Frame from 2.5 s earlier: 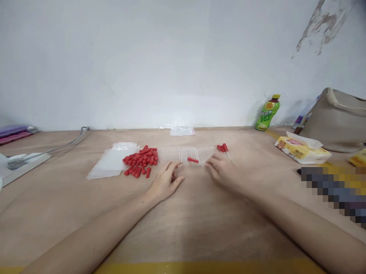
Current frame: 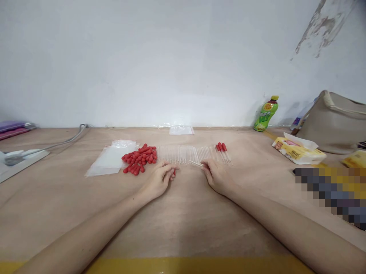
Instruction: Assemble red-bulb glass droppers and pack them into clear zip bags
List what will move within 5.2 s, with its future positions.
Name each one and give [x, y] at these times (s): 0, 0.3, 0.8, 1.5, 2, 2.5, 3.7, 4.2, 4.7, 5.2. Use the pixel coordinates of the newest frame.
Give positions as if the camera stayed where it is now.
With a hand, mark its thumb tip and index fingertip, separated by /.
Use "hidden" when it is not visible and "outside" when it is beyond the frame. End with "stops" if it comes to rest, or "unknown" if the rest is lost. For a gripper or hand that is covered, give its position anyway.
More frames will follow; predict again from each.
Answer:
red rubber bulb: [173, 174] [176, 169] [177, 168] [180, 177] [178, 179] [179, 181] [217, 142] [212, 143] [214, 146] [214, 146]
clear glass tube: [197, 164] [192, 168] [189, 169] [190, 177] [190, 178] [189, 181] [219, 149] [215, 149] hidden hidden
left hand: [172, 170]/[179, 170] [181, 173]/[175, 172] [181, 173]/[183, 168] [183, 179]/[185, 180] [184, 180]/[186, 181] [184, 184]/[186, 184] [181, 178]/[183, 172] stops
right hand: [205, 168]/[201, 166] [200, 171]/[196, 171] [198, 173]/[194, 173] [197, 177]/[194, 180] [196, 177]/[194, 180] [193, 180]/[197, 188] [219, 148]/[222, 154] [215, 148]/[218, 156] [215, 150]/[217, 156] [215, 152]/[215, 150]

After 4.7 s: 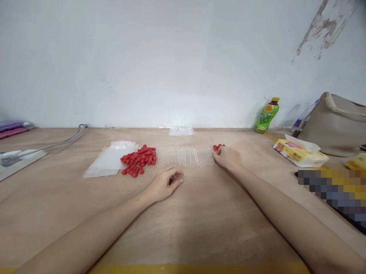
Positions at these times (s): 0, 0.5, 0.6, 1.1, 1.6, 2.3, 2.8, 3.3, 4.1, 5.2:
red rubber bulb: hidden hidden hidden hidden [159, 153] [178, 173] [180, 176] [179, 177] [178, 178] [216, 146]
clear glass tube: hidden hidden [207, 145] [194, 160] [192, 162] [190, 172] [189, 176] [189, 176] [189, 178] [220, 153]
left hand: [181, 180]/[184, 176] [182, 181]/[185, 176] [180, 179]/[182, 175] [157, 159]/[153, 155] [160, 157]/[160, 155] [182, 175]/[182, 168] [181, 176]/[184, 177] [183, 179]/[184, 177] [183, 181]/[184, 179] [180, 177]/[181, 177]
right hand: [216, 152]/[218, 157] [216, 154]/[216, 151] [213, 152]/[214, 152] [201, 166]/[197, 160] [201, 166]/[198, 166] [197, 175]/[192, 173] [196, 177]/[190, 177] [196, 176]/[192, 175] [192, 178]/[193, 182] [219, 152]/[223, 156]

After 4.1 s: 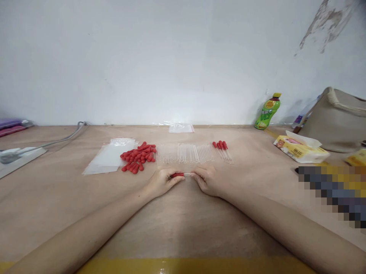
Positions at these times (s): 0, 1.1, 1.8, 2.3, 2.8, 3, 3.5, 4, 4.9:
red rubber bulb: [178, 174] [216, 143] stops
clear glass tube: [189, 174] [220, 150] hidden hidden [221, 152] stops
red rubber bulb: hidden hidden hidden hidden [176, 173] [175, 172] [178, 166] [181, 171] [180, 171]
clear glass tube: hidden hidden hidden [206, 150] [192, 163] [191, 166] [188, 165] [190, 170] [189, 170]
left hand: [183, 177]/[185, 176] [181, 173]/[181, 173] [178, 173]/[177, 173] [143, 164]/[145, 165] [172, 173]/[176, 170] [178, 173]/[181, 171] [181, 167]/[183, 166] [181, 171]/[184, 173] [182, 173]/[186, 170]
right hand: [192, 174]/[193, 179] [220, 148]/[223, 153] [213, 151]/[213, 147] [207, 154]/[209, 155] [203, 166]/[197, 165] [201, 168]/[197, 168] [198, 169]/[192, 166] [196, 170]/[191, 170] [198, 171]/[193, 172]

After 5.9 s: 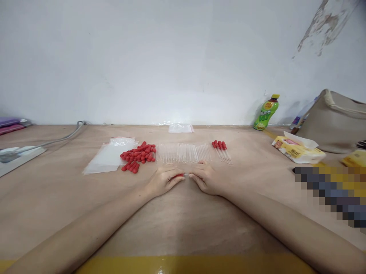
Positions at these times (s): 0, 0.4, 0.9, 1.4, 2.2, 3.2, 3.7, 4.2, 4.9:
red rubber bulb: [180, 175] [178, 172] [179, 172] [178, 171] [214, 138] [210, 145] stops
clear glass tube: [187, 175] [188, 172] [189, 173] [188, 172] [219, 144] hidden hidden [214, 154] [214, 154]
red rubber bulb: [136, 169] [136, 169] [136, 169] [136, 169] [136, 169] [136, 169] hidden hidden [177, 166]
clear glass tube: hidden hidden hidden hidden hidden hidden [205, 152] [198, 157] [188, 167]
left hand: [184, 178]/[186, 175] [182, 177]/[183, 169] [183, 176]/[184, 173] [182, 174]/[184, 172] [179, 176]/[183, 175] [179, 175]/[182, 175] [138, 167]/[138, 169] unknown
right hand: [191, 175]/[191, 179] [193, 174]/[190, 174] [193, 173]/[194, 178] [192, 173]/[193, 178] [219, 143]/[221, 149] [210, 151]/[209, 151] [206, 154]/[208, 155] [204, 163]/[200, 159] [195, 169]/[191, 168]

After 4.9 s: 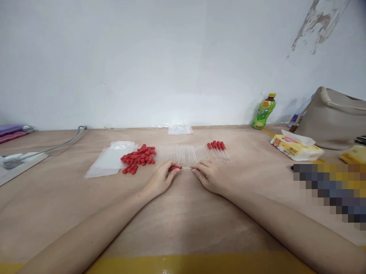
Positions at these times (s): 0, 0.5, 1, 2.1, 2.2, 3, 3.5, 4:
red rubber bulb: [177, 167] [180, 172] [181, 177] [178, 175] [178, 175] [211, 143] stops
clear glass tube: [188, 168] [188, 171] [189, 174] [188, 175] [188, 173] [215, 149] hidden hidden
left hand: [178, 169]/[179, 169] [180, 173]/[183, 175] [182, 177]/[185, 178] [183, 178]/[185, 176] [183, 176]/[185, 174] [179, 174]/[181, 171] [180, 174]/[181, 173] [166, 169]/[166, 171]
right hand: [195, 170]/[190, 169] [194, 172]/[189, 171] [195, 173]/[190, 173] [192, 175]/[192, 179] [192, 175]/[192, 177] [213, 149]/[217, 154] [209, 151]/[210, 152] [208, 149]/[209, 150]

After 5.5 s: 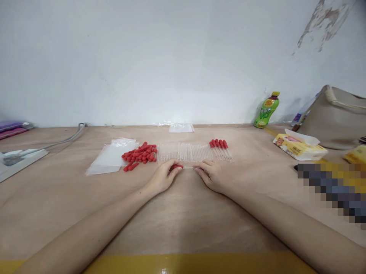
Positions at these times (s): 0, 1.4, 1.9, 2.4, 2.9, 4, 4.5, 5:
red rubber bulb: [178, 166] [180, 173] [180, 175] [181, 171] [220, 139] stops
clear glass tube: [189, 167] [191, 171] [191, 175] [191, 171] [224, 146] hidden [224, 151] [224, 151]
clear glass tube: hidden hidden hidden hidden hidden hidden [198, 153] [193, 168]
left hand: [181, 167]/[183, 168] [185, 175]/[185, 175] [184, 178]/[187, 177] [181, 173]/[183, 167] [179, 173]/[183, 169] [133, 165]/[136, 166] [135, 165]/[138, 167] [180, 170]/[182, 171]
right hand: [198, 169]/[193, 168] [198, 171]/[196, 173] [194, 174]/[199, 182] [198, 170]/[198, 175] [224, 145]/[226, 150] [214, 152]/[213, 154] [206, 159]/[205, 160] [203, 170]/[200, 170]

